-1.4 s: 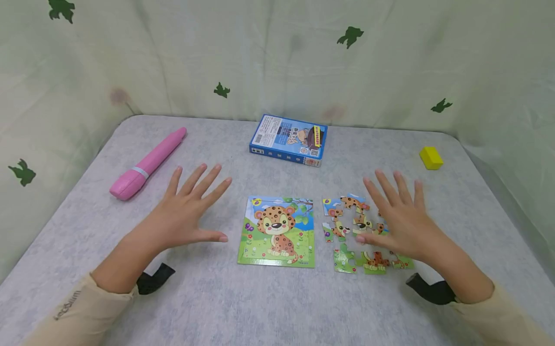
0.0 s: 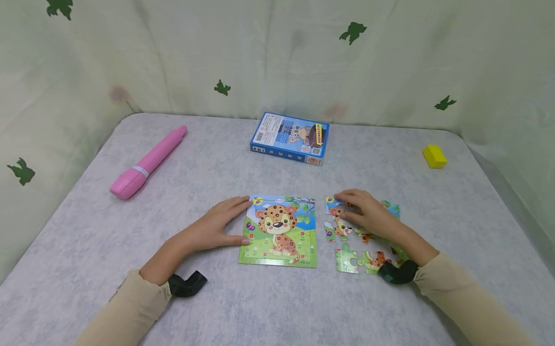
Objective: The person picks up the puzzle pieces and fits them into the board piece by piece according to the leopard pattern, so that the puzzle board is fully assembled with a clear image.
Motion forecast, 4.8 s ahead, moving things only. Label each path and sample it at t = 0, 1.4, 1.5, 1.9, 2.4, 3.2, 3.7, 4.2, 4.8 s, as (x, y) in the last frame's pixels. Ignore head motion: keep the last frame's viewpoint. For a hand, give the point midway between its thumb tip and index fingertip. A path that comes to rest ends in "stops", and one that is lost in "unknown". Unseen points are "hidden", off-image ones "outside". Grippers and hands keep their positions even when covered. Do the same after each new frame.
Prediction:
puzzle piece with yellow sun logo: (335, 206) (266, 208) (264, 208) (262, 205) stops
puzzle piece with leopard forehead: (355, 201) (355, 201) (355, 201) (355, 201) (355, 201) (355, 201) (355, 201) (356, 201) (322, 198)
right hand: (328, 205) (260, 210) (259, 209) (256, 207) (261, 204) (344, 189) (346, 198) (346, 199) (313, 199)

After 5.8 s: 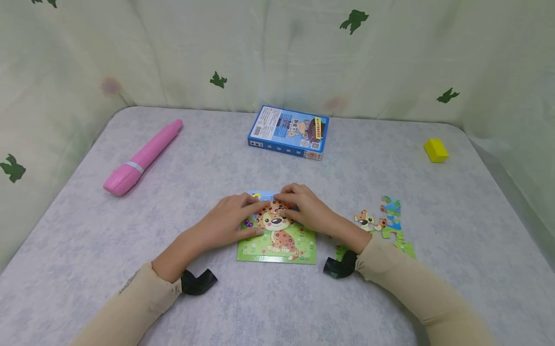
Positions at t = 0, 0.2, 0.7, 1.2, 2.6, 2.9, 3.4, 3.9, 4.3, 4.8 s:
puzzle piece with sky and leaves: (391, 205) (391, 205) (391, 205) (391, 205) (391, 205) (389, 201) (338, 201) (300, 206) stops
left hand: (258, 216) (259, 217) (259, 219) (259, 219) (259, 219) (259, 219) (261, 221) (265, 220) (281, 226) (276, 222)
right hand: (268, 205) (266, 206) (280, 199) (362, 185) (385, 206) (384, 201) (335, 204) (296, 208) (291, 207) (296, 206)

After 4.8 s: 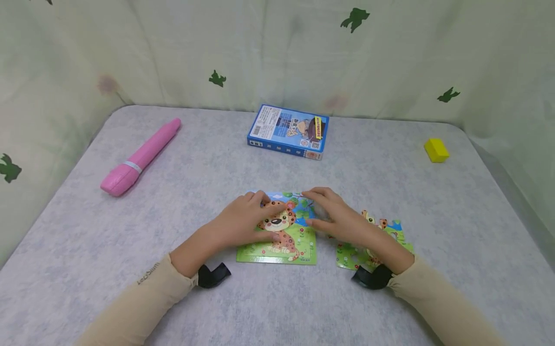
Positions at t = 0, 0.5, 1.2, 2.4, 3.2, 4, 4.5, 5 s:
puzzle piece with leopard cheek and purple flower: (337, 226) (337, 226) (337, 226) (274, 223) (261, 225) (259, 223) stops
left hand: (276, 222) (250, 214) (239, 225) (239, 225) (243, 234) stops
right hand: (296, 206) (327, 218) (330, 224) (273, 224) (255, 226) (254, 223) (283, 210) (353, 212)

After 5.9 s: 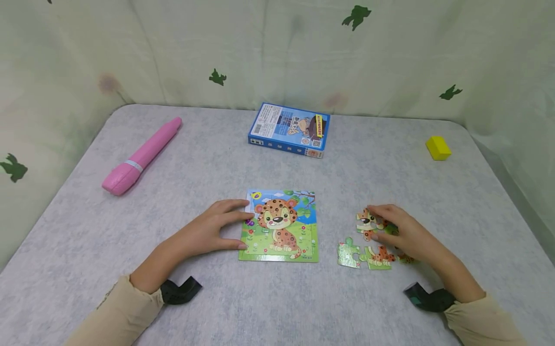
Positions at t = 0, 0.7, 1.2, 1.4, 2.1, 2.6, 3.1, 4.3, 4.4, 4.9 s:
puzzle piece with leopard nose: (368, 222) (339, 215) (283, 225) (279, 223) stops
puzzle piece with leopard eye, sky and grass: (390, 228) (390, 228) (390, 228) (390, 228) (390, 228) (390, 228) (390, 228) (391, 227) (390, 226) (350, 218)
right hand: (360, 222) (333, 213) (283, 220) (277, 220) (271, 221) (295, 215) (368, 212) (376, 227) (375, 225) (337, 219)

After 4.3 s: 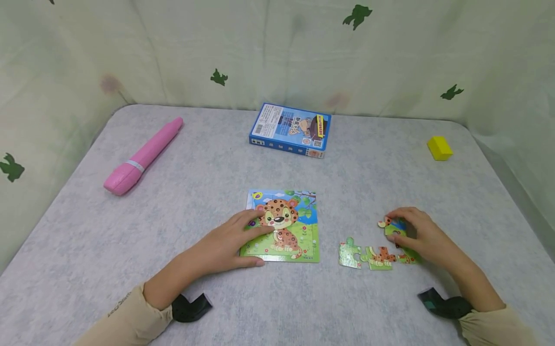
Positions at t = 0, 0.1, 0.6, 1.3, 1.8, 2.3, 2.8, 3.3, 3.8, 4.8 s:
puzzle piece with leopard eye, sky and grass: (393, 227) (391, 226) (351, 218) (302, 222) stops
green grass corner puzzle piece: (349, 255) (349, 255) (349, 255) (349, 255) (349, 255) (349, 255) (349, 255) (349, 255) (350, 253) (269, 243)
left hand: (262, 245) (262, 245) (263, 244) (274, 242) (279, 241) (278, 241) (246, 233) (239, 236) unknown
right hand: (377, 227) (377, 225) (338, 219) (287, 223) (286, 223) (293, 221) (336, 235) (342, 246) (340, 250) (261, 239)

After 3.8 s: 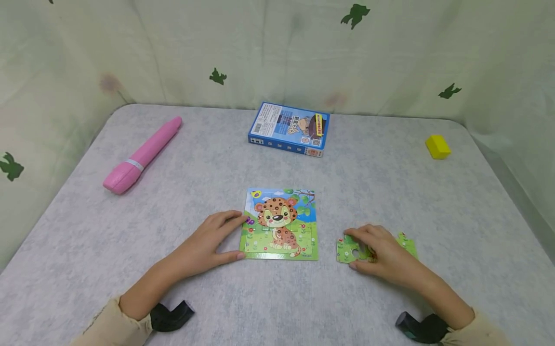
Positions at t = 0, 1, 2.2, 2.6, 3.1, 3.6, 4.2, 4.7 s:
green grass corner puzzle piece: (348, 250) (267, 241) (257, 240) stops
puzzle piece with leopard paws: (378, 253) (378, 253) (378, 253) (378, 253) (378, 253) (378, 253) (375, 254) (348, 243)
right hand: (339, 248) (260, 237) (253, 237) (297, 228) (360, 237) (362, 248) (362, 256) (334, 246)

